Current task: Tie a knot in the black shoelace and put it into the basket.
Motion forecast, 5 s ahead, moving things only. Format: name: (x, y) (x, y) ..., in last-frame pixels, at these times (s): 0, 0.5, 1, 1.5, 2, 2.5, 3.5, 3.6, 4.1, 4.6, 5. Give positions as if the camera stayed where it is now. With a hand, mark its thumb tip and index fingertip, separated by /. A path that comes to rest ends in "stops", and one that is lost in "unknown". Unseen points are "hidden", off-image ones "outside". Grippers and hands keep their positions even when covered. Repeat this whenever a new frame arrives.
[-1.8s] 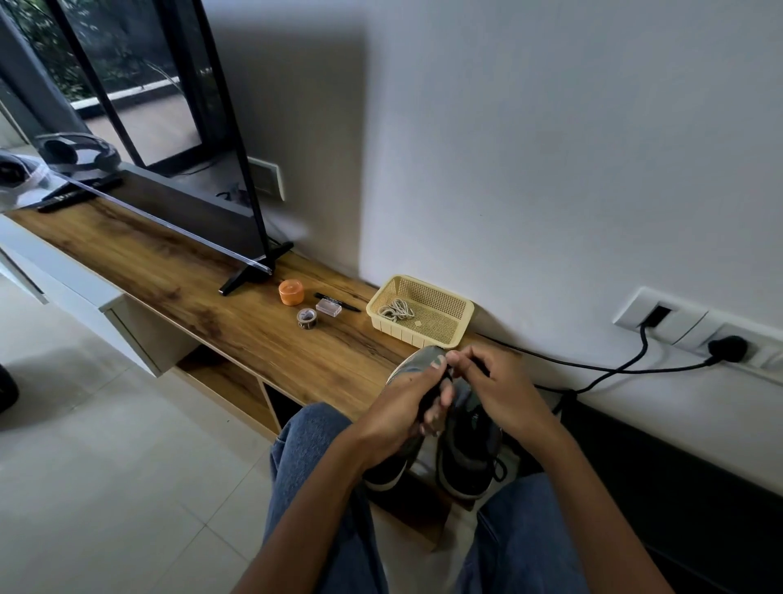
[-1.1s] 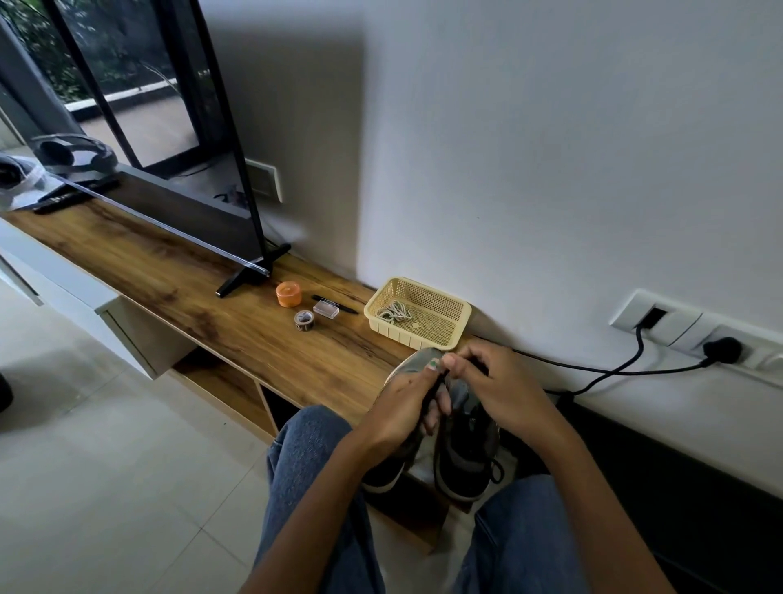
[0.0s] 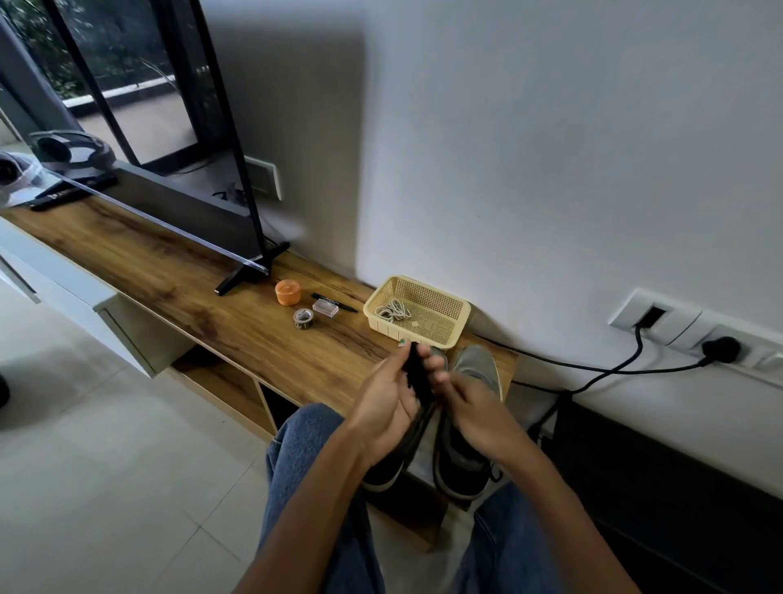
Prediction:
black shoelace: (418, 377) (430, 395) (434, 379) (430, 381) (427, 388) (435, 394) (421, 391) (421, 390) (431, 396) stops
left hand: (410, 338)/(431, 354) (428, 359)/(451, 408) (431, 352)/(424, 398) (420, 344)/(408, 391) (430, 360)/(423, 397) (427, 361)/(433, 402) (416, 352)/(423, 398) (415, 356)/(421, 390) (426, 362)/(428, 395) (422, 362)/(430, 394) (420, 365)/(424, 398)
right hand: (428, 370)/(423, 398) (425, 376)/(435, 398) (442, 371)/(436, 378) (429, 386)/(419, 386) (436, 386)/(421, 397) (445, 383)/(423, 392) (423, 392)/(419, 398) (431, 386)/(428, 396) (465, 372)/(460, 382) (446, 390)/(425, 392) (437, 391)/(425, 395)

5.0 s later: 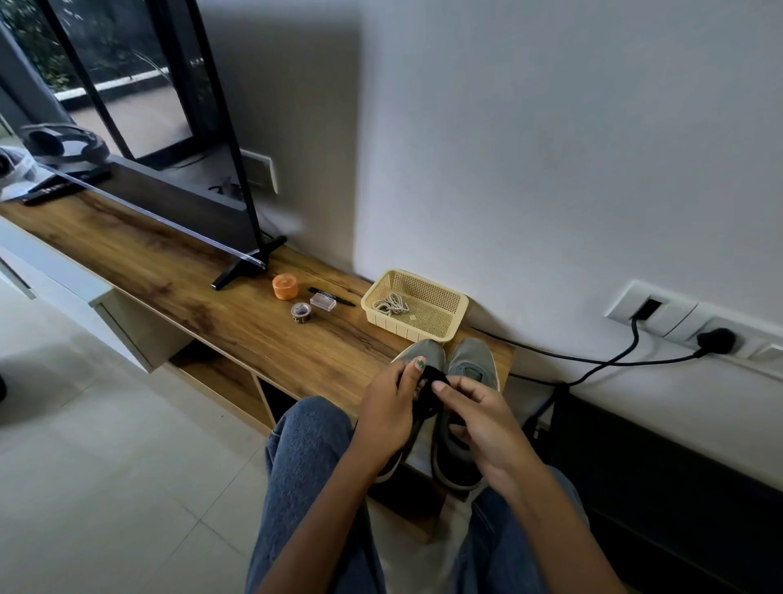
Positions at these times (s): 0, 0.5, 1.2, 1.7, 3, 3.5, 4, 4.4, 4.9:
black shoelace: (428, 389) (436, 392) (430, 394) (423, 394) (414, 388) (427, 389) (444, 338) (433, 311) (431, 336)
left hand: (418, 358)/(422, 390) (425, 361)/(430, 398) (423, 357)/(428, 396) (417, 355)/(429, 391) (400, 353)/(417, 382) (415, 356)/(438, 381) (407, 327)/(425, 335) (404, 308)/(409, 299) (401, 321)/(404, 307)
right hand: (435, 383)/(423, 387) (424, 401)/(424, 390) (437, 379)/(433, 371) (436, 378)/(429, 384) (466, 391)/(455, 386) (436, 376)/(434, 356) (456, 326)/(457, 317) (436, 296)/(435, 293) (442, 313)/(433, 309)

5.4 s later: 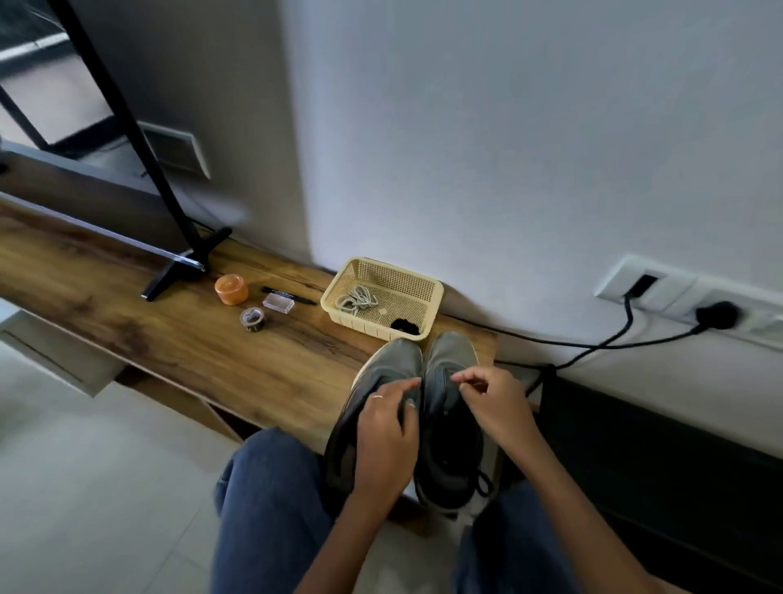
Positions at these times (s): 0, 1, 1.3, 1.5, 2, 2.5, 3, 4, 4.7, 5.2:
black shoelace: (456, 435) (489, 375) (532, 351) (489, 384) (555, 329) (471, 363) (533, 367) (436, 407) (392, 420) (427, 415)
left hand: (408, 400)/(420, 377) (473, 412)/(499, 442) (460, 403)/(491, 451) (470, 403)/(497, 453) (424, 385)/(445, 435) (447, 372)/(472, 400) (432, 415)/(421, 463) (435, 423)/(470, 435) (402, 385)/(433, 393) (434, 418)/(470, 458)
right hand: (466, 385)/(450, 381) (528, 394)/(523, 401) (636, 364)/(625, 368) (538, 425)/(530, 350) (670, 359)/(656, 366) (489, 389)/(477, 401) (636, 366)/(615, 368) (476, 386)/(463, 409) (396, 497)/(396, 534) (469, 379)/(470, 405)

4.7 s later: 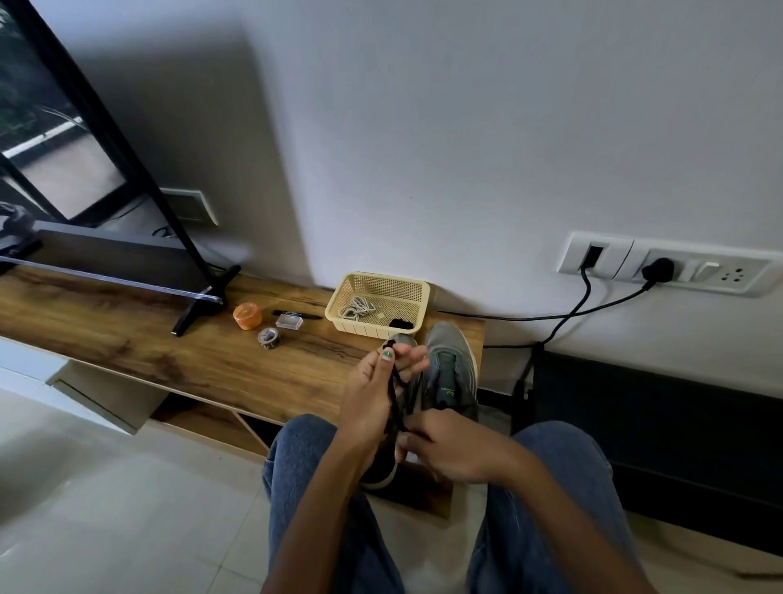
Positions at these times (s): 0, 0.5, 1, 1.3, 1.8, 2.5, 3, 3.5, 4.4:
black shoelace: (394, 392) (421, 384) (391, 386) (408, 382) (406, 381) (414, 374) (406, 366) (415, 377) (426, 398)
left hand: (390, 348)/(413, 350) (415, 368)/(444, 391) (387, 350)/(405, 338) (411, 371)/(431, 382) (395, 346)/(413, 348) (412, 357)/(432, 363) (409, 366)/(432, 371) (402, 352)/(435, 344) (415, 361)/(427, 405)
right hand: (395, 430)/(399, 457) (435, 333)/(441, 355) (393, 410)/(400, 441) (405, 372)/(416, 394) (413, 392)/(413, 414) (435, 344)/(443, 374) (402, 396)/(411, 420) (427, 359)/(432, 389) (422, 361)/(426, 372)

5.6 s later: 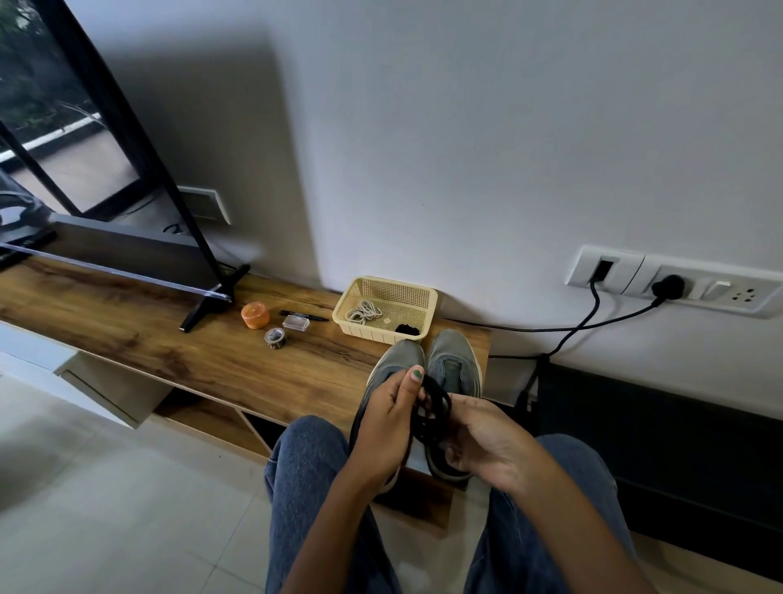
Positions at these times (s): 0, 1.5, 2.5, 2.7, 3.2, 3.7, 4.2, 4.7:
black shoelace: (431, 410) (424, 408) (430, 415) (430, 418) (435, 410) (439, 402) (419, 359) (414, 303)
left hand: (418, 365)/(425, 401) (419, 367)/(427, 407) (424, 383)/(436, 402) (427, 385)/(433, 407) (422, 383)/(433, 407) (422, 388)/(439, 410) (404, 348)/(412, 348) (377, 320)/(384, 311)
right hand: (423, 397)/(427, 406) (445, 354)/(445, 352) (432, 375)/(417, 398) (425, 383)/(423, 407) (435, 404)/(432, 389) (430, 390)/(430, 378) (428, 351)/(428, 343) (425, 299)/(426, 296)

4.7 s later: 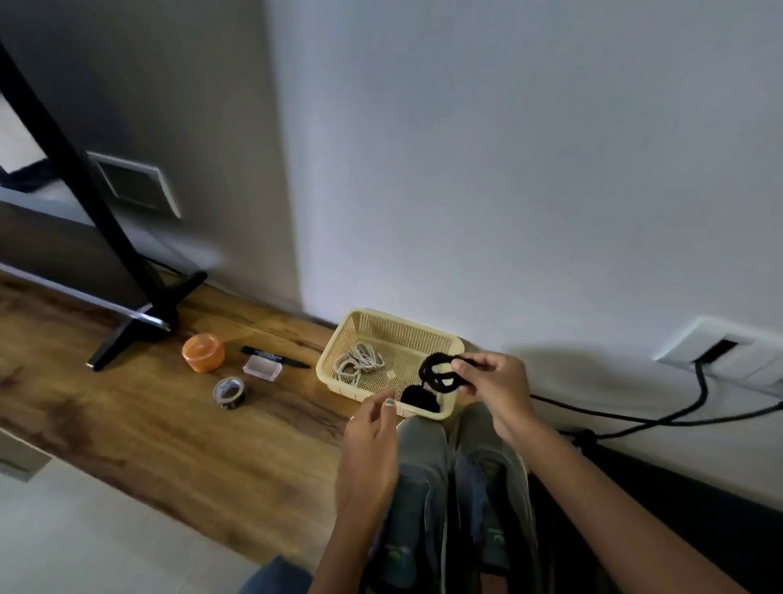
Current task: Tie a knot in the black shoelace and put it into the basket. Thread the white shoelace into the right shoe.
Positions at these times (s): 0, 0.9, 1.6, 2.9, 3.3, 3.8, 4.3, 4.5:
black shoelace: (442, 372) (413, 370) (427, 375) stops
white shoelace: (366, 359) (366, 359) (365, 359) (536, 577) outside (556, 581) outside outside
left hand: (387, 399)/(398, 384) (386, 407)/(384, 386) (380, 407)/(378, 390) (523, 578)/(528, 541) outside (460, 582)/(442, 565) (497, 570)/(497, 563) (521, 584)/(529, 578)
right hand: (456, 366)/(457, 361) (429, 383)/(418, 379) (375, 363)/(374, 365) outside outside (747, 580)/(740, 563) outside outside

